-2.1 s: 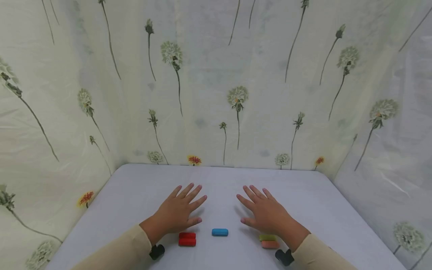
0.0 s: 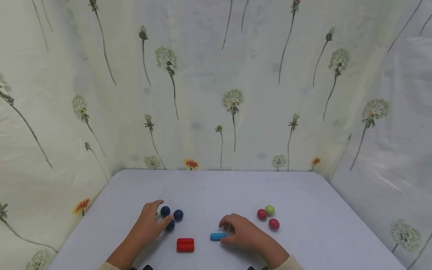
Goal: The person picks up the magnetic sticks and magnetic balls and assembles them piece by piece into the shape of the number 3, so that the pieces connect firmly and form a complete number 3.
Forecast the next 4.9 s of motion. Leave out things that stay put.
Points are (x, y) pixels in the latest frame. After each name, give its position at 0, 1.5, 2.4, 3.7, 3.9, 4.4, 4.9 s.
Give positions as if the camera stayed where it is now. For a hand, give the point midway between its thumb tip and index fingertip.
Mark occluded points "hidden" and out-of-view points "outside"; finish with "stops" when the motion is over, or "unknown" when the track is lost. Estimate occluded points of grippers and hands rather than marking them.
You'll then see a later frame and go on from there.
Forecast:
light blue magnetic stick: (218, 236) (218, 228) stops
dark blue magnetic ball: (170, 225) (173, 225) (187, 226) (205, 226) stops
left hand: (178, 207) (183, 223) (197, 224) (215, 223) stops
right hand: (227, 232) (228, 225) (229, 223) (229, 223) (229, 223) (256, 211) (278, 214)

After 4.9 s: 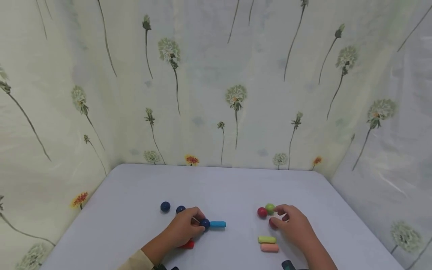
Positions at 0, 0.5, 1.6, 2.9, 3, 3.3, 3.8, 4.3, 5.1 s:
red magnetic ball: (273, 224) (275, 222) (239, 220) (231, 224) stops
right hand: (278, 212) (280, 219) (247, 216) (240, 220) (240, 219) (248, 221) (265, 231) (276, 234) (276, 234)

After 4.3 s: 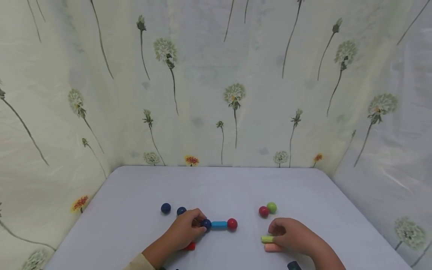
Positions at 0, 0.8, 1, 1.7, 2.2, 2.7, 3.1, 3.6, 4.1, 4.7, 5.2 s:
yellow-green magnetic stick: (269, 239) (268, 236) (267, 230) (251, 222) (246, 214) (236, 207) (232, 207) (231, 208) (232, 209) (230, 213) (231, 213)
right hand: (277, 234) (277, 233) (275, 228) (261, 221) (256, 212) (245, 205) (242, 205) (241, 206) (241, 206) (241, 207) (246, 206)

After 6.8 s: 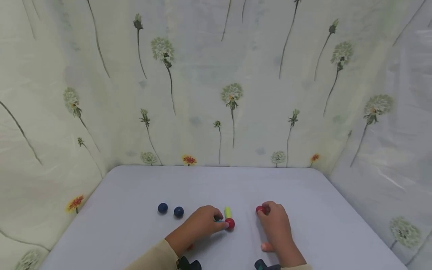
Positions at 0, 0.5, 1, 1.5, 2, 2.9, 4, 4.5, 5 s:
red magnetic ball: (261, 210) (257, 210) (250, 212) (236, 207) (228, 202) stops
right hand: (267, 206) (264, 207) (257, 207) (243, 203) (236, 199) (240, 197) (263, 232) (271, 243) (269, 238)

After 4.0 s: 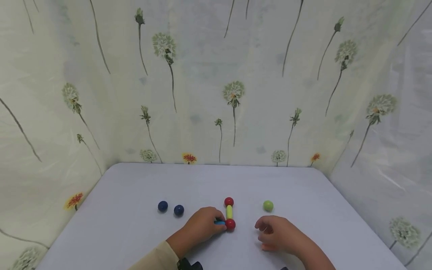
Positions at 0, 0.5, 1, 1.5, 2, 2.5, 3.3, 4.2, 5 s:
peach magnetic stick: (269, 248) (269, 246) (266, 241) (252, 226) (239, 203) (234, 193) (228, 187) (228, 190) (229, 191)
right hand: (264, 231) (272, 242) (270, 238) (258, 224) (246, 204) (243, 193) (237, 186) (237, 190) (239, 192)

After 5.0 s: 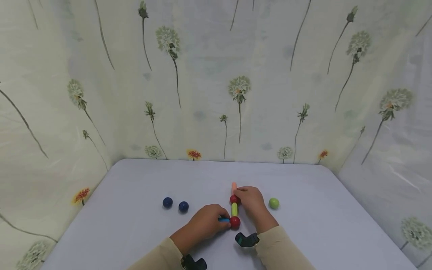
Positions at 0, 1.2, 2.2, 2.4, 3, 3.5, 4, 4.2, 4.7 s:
lime green magnetic ball: (274, 203) (273, 202) (263, 197) (258, 194) (245, 182) (236, 178) (233, 179) (233, 181) (234, 182)
right hand: (244, 189) (276, 197) (267, 193) (264, 190) (252, 179) (243, 176) stops

